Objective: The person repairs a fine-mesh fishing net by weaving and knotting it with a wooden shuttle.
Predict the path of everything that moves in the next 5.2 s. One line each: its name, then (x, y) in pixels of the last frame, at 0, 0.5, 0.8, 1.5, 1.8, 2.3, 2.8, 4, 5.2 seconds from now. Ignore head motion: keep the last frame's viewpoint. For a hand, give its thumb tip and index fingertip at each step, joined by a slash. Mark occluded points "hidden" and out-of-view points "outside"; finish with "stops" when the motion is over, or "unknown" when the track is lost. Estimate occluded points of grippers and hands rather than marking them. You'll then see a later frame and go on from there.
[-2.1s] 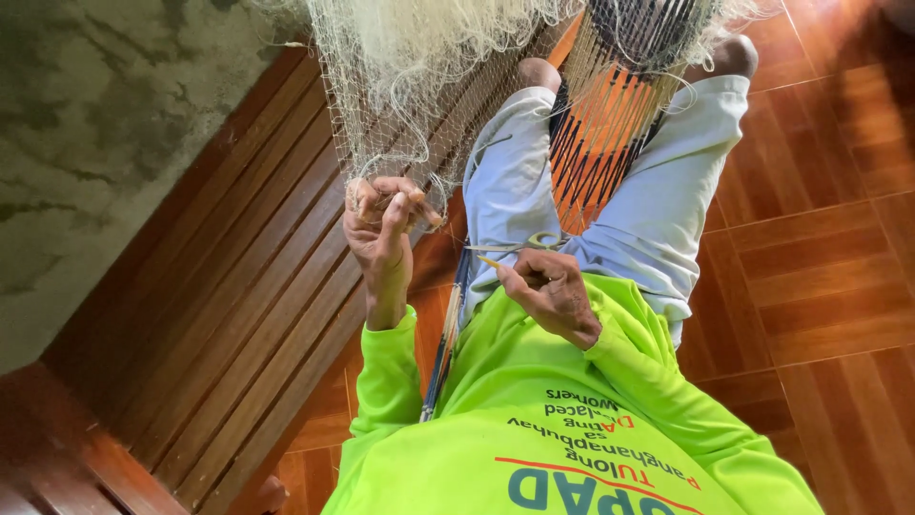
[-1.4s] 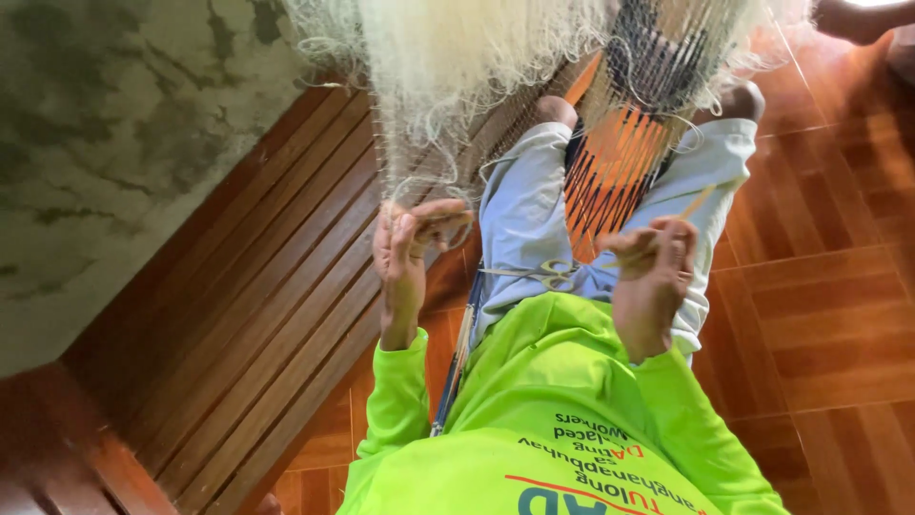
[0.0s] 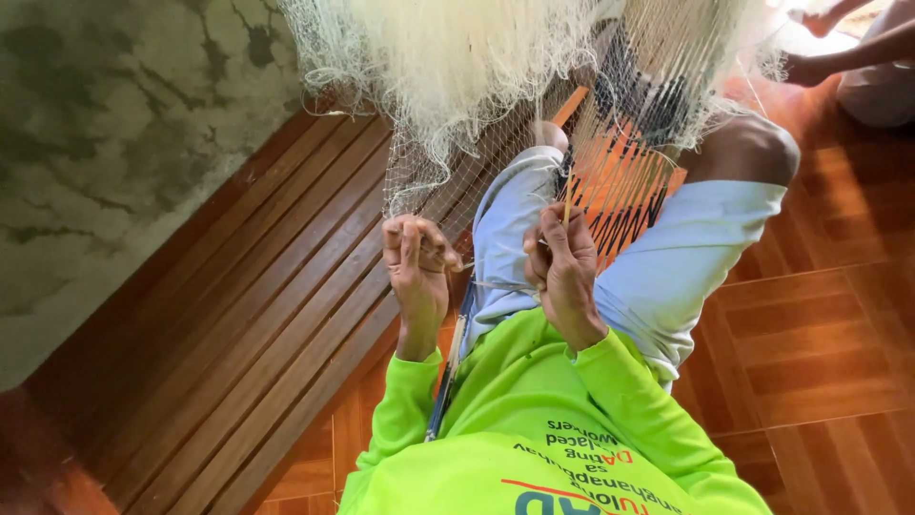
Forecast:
yellow wooden netting shuttle: (566, 212) (580, 196) (578, 191) (575, 169) (585, 149) (626, 180) (635, 183) (618, 190) (592, 189)
white fine-mesh fishing net: (443, 79) (445, 75) (449, 71) (452, 71) (466, 82) (476, 79) (490, 65) (487, 77) (485, 89)
left hand: (403, 228)/(414, 228) (416, 226)/(422, 235) (441, 231)/(433, 242) (433, 222)/(442, 247) (430, 231)/(451, 237) (445, 215)/(461, 230) (462, 213)/(457, 225) (481, 199)/(515, 219) (474, 204)/(492, 228)
right hand: (554, 214)/(550, 213) (566, 204)/(564, 205) (563, 201)/(558, 202) (559, 182)/(558, 186) (568, 161)/(567, 162) (613, 190)/(609, 186) (623, 193)/(615, 188) (604, 196)/(597, 194) (582, 201)/(572, 197)

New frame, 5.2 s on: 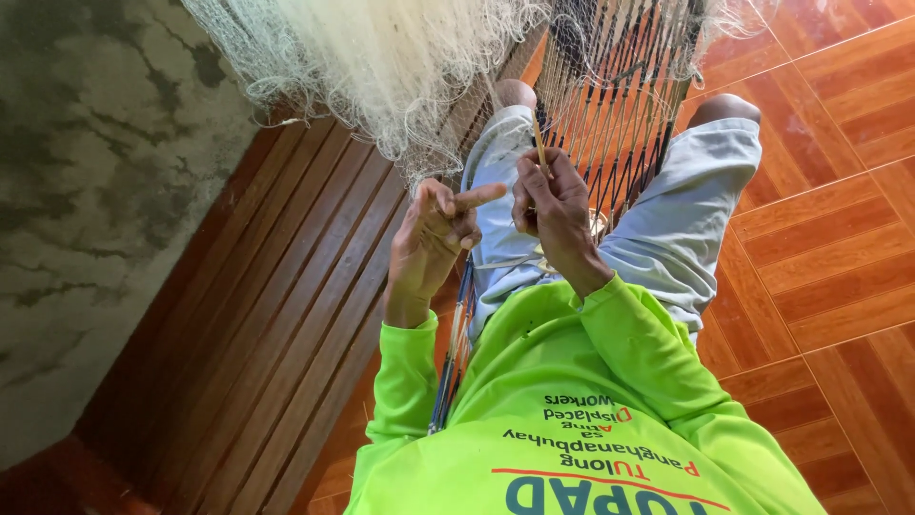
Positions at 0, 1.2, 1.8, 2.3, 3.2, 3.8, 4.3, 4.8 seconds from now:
yellow wooden netting shuttle: (540, 149) (524, 182) (533, 169) (535, 168) (525, 169) (526, 163) (521, 165) (541, 171)
left hand: (416, 190)/(440, 211) (389, 189)/(421, 190) (412, 190)/(447, 192) (417, 191)/(454, 190) (456, 204)/(468, 182) (439, 187)/(462, 195) (440, 191)/(463, 196) (429, 194)/(464, 171)
right hand: (532, 164)/(523, 161) (510, 206)/(501, 194) (518, 187)/(508, 186) (518, 183)/(509, 184) (509, 189)/(501, 186) (513, 181)/(504, 180) (509, 186)/(499, 184) (533, 193)/(521, 190)

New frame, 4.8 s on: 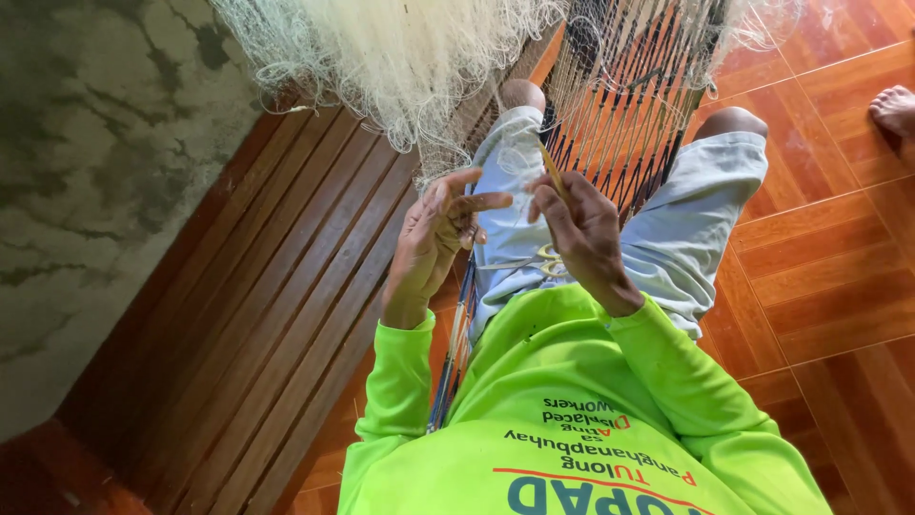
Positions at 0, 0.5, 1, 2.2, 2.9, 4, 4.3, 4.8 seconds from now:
yellow wooden netting shuttle: (552, 172) (552, 178) (546, 167) (540, 173) (510, 385) (548, 331) (580, 289) (514, 245)
white fine-mesh fishing net: (412, 64) (416, 66) (411, 65) (405, 70) (400, 83) (398, 96) (402, 94) (406, 88)
left hand: (439, 189)/(475, 168) (439, 190)/(471, 159) (441, 190)/(473, 164) (429, 192)/(467, 160) (415, 185)/(449, 153) (409, 178)/(439, 146) (417, 184)/(448, 151) (424, 194)/(454, 159)
right hand: (543, 193)/(530, 190) (553, 189)/(517, 177) (531, 187)/(519, 181) (532, 195)/(518, 189) (537, 383)/(509, 398) (575, 345)/(552, 368) (586, 311)/(566, 290) (536, 260)/(519, 246)

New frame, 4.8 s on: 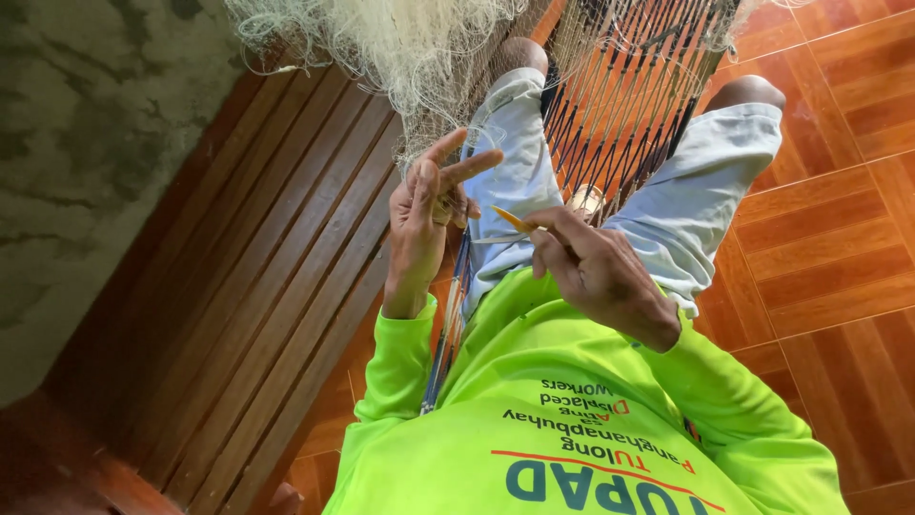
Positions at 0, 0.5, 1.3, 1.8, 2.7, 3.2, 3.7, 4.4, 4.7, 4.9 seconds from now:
yellow wooden netting shuttle: (516, 222) (502, 211) (465, 220) (489, 309) (537, 289) (533, 232) (528, 199) (509, 234) (531, 200) (525, 202)
left hand: (422, 166)/(455, 130) (423, 170)/(457, 135) (442, 175)/(474, 143) (436, 170)/(468, 139) stops
right hand: (539, 238)/(521, 223) (527, 221)/(508, 214) (484, 220)/(474, 208) (494, 305)/(474, 313) (554, 285)/(544, 283) (546, 232)/(528, 220) (557, 210)/(542, 192) (534, 227)/(504, 210) (562, 202)/(543, 193) (556, 204)/(538, 198)

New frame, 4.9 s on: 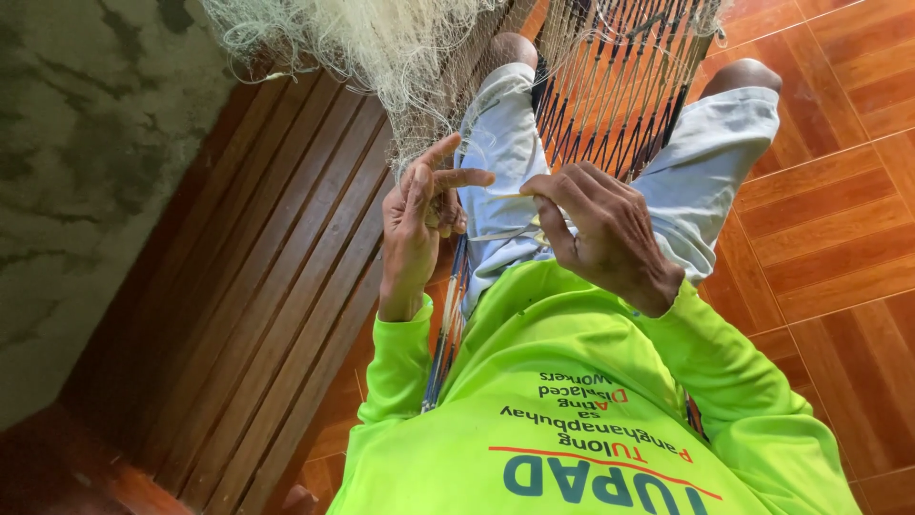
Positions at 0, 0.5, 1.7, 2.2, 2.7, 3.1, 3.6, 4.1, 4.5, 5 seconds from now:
yellow wooden netting shuttle: (515, 196) (509, 224) (600, 215) (537, 256) (513, 292) (454, 228) (378, 59) (387, 73) (455, 137) (480, 215)
white fine-mesh fishing net: (390, 50) (387, 47) (387, 32) (383, 39) (381, 30) (385, 25) (375, 13) (372, 20) (374, 38) (382, 38)
left hand: (418, 169)/(450, 134) (417, 169)/(446, 137) (400, 167)/(428, 134) (398, 168)/(426, 134) (402, 167)/(431, 134) (420, 167)/(441, 133) (418, 169)/(441, 145) (439, 188)/(444, 145) (426, 174)/(442, 147) (434, 172)/(449, 145)
right hand: (546, 196)/(527, 192) (510, 246)/(484, 192) (596, 227)/(569, 213) (541, 261)/(522, 255) (548, 288)/(509, 290) (484, 237)/(452, 228) (402, 93)/(376, 88) (405, 99)/(384, 109) (466, 152)/(438, 126) (510, 212)/(500, 202)

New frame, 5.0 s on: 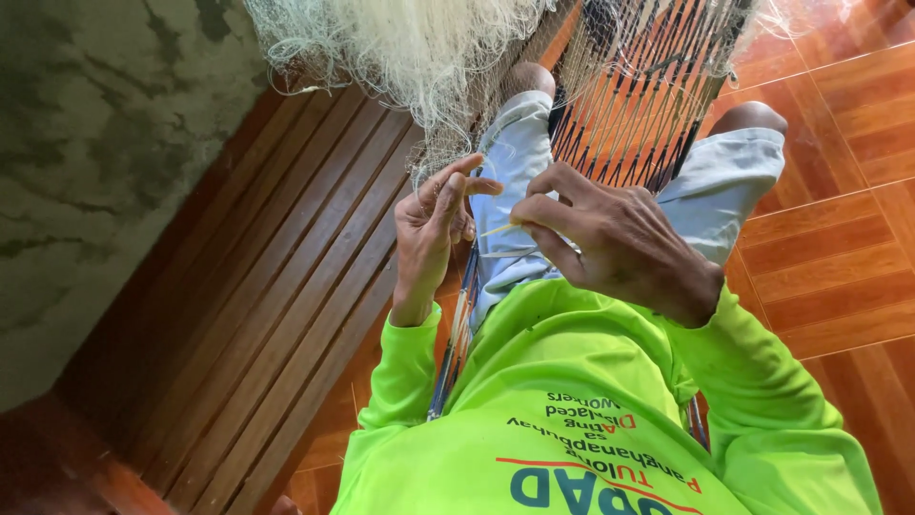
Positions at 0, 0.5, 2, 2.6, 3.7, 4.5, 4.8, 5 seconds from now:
yellow wooden netting shuttle: (503, 229) (506, 198) (497, 210) (502, 252) (640, 248) (557, 286) (566, 294) (574, 295)
right hand: (533, 228)/(524, 217) (534, 205)/(526, 192) (521, 213)/(506, 205) (509, 250)/(498, 245) (650, 246)/(625, 231) (530, 294)/(511, 292) (538, 298)/(516, 296) (542, 301)/(521, 296)

